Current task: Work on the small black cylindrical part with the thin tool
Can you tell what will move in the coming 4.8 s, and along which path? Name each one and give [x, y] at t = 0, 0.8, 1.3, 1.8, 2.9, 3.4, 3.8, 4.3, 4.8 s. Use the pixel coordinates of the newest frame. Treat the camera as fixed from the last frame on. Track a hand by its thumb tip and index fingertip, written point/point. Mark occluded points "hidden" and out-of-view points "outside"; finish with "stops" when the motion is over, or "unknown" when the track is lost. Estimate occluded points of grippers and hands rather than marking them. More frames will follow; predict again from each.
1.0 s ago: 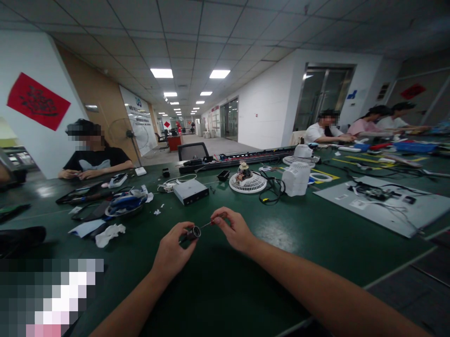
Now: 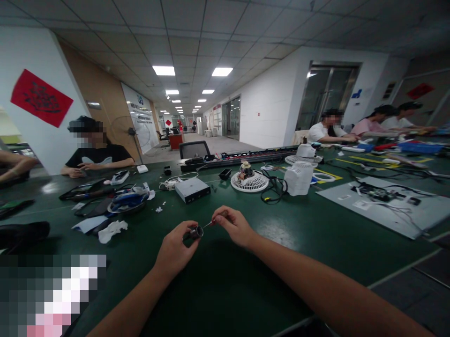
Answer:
small black cylindrical part: [196, 232] [195, 235] [196, 237] [196, 228] [198, 239] [199, 244] stops
thin red-handled screwdriver: [213, 221] [222, 216] [234, 222] [220, 227] [219, 231] [218, 232] [217, 235] [217, 237] [214, 239]
left hand: [197, 237]/[198, 226] [193, 240]/[200, 223] [194, 241]/[202, 224] [195, 233]/[199, 220] [203, 244]/[206, 232] [203, 249]/[208, 237] [200, 249]/[202, 244] [203, 251]/[203, 244] [199, 252]/[203, 244]
right hand: [214, 218]/[213, 221] [218, 216]/[213, 218] [211, 237]/[209, 233] [209, 233]/[208, 230] [208, 232]/[201, 231] [207, 241]/[209, 237] [211, 244]/[207, 240] [212, 245]/[207, 241] [207, 248]/[207, 241]

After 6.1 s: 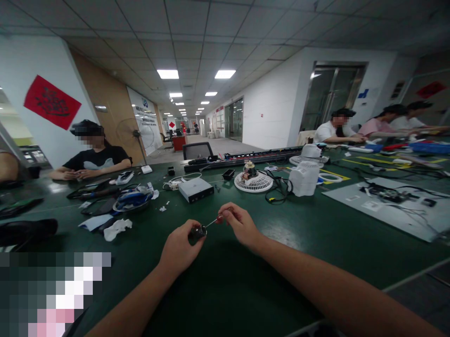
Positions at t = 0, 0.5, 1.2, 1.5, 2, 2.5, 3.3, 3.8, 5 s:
small black cylindrical part: [198, 232] [198, 234] [201, 238] [202, 238] [204, 242] [207, 245] [199, 231] stops
thin red-handled screwdriver: [218, 219] [234, 213] [223, 229] [223, 225] [224, 231] [225, 225] [228, 215] [220, 221] [223, 219]
small round metallic insert: [203, 231] [209, 248] [210, 238] [211, 234] [211, 238] [212, 244] [203, 230] stops
left hand: [204, 238]/[203, 231] [200, 239]/[202, 232] [204, 242]/[205, 234] [208, 243]/[207, 233] [210, 247]/[210, 236] [207, 250]/[213, 240] [203, 236]/[202, 229] [204, 238]/[203, 228] [205, 239]/[206, 229]
right hand: [222, 212]/[220, 216] [225, 212]/[222, 217] [215, 232]/[211, 232] [212, 232]/[212, 229] [212, 239]/[209, 236] [213, 242]/[219, 238] [222, 215]/[215, 215] [224, 215]/[218, 220] [228, 212]/[222, 217]

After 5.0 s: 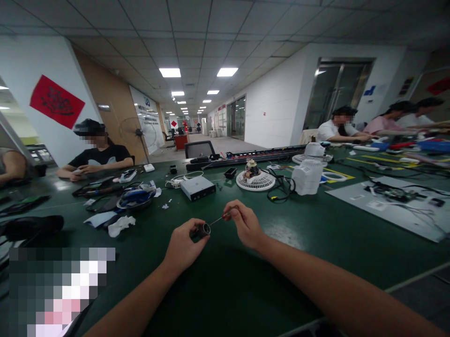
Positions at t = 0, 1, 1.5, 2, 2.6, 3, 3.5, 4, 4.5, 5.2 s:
small black cylindrical part: [202, 230] [200, 229] [203, 231] [203, 231] [202, 233] [202, 234] [199, 232] [204, 235] [205, 235] [206, 239]
thin red-handled screwdriver: [224, 216] [225, 215] [227, 217] [226, 219] [224, 218] [224, 218] [233, 218] [231, 223] [230, 221] [227, 223]
small round metallic insert: [207, 228] [205, 227] [207, 230] [207, 229] [208, 231] [216, 240] [216, 240] [213, 231] [212, 231] [212, 239]
left hand: [207, 236]/[207, 227] [206, 234]/[205, 225] [207, 236]/[208, 227] [206, 237]/[207, 228] [206, 237]/[208, 229] [205, 237]/[208, 228] [199, 236]/[205, 226] [205, 239]/[209, 227] [209, 240]/[211, 224] [210, 245]/[213, 235]
right hand: [230, 210]/[223, 215] [234, 209]/[227, 213] [234, 210]/[226, 215] [231, 213]/[225, 218] [228, 210]/[223, 216] [227, 206]/[223, 213] [214, 232]/[213, 230] [216, 237]/[212, 231] [213, 233]/[210, 232] [214, 236]/[216, 230]

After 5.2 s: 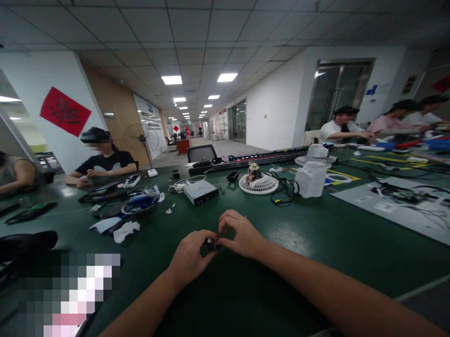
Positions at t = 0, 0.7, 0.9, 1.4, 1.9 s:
small black cylindrical part: [210, 244] [204, 231] stops
thin red-handled screwdriver: [231, 227] [232, 216] [228, 218] [226, 223] [225, 222]
small round metallic insert: [216, 244] [207, 230] stops
left hand: [214, 250]/[217, 240] [208, 237]/[205, 223] stops
right hand: [218, 241]/[220, 235] [234, 211]/[233, 209] [229, 216]/[228, 214] [227, 219]/[226, 220] [225, 221]/[225, 222]

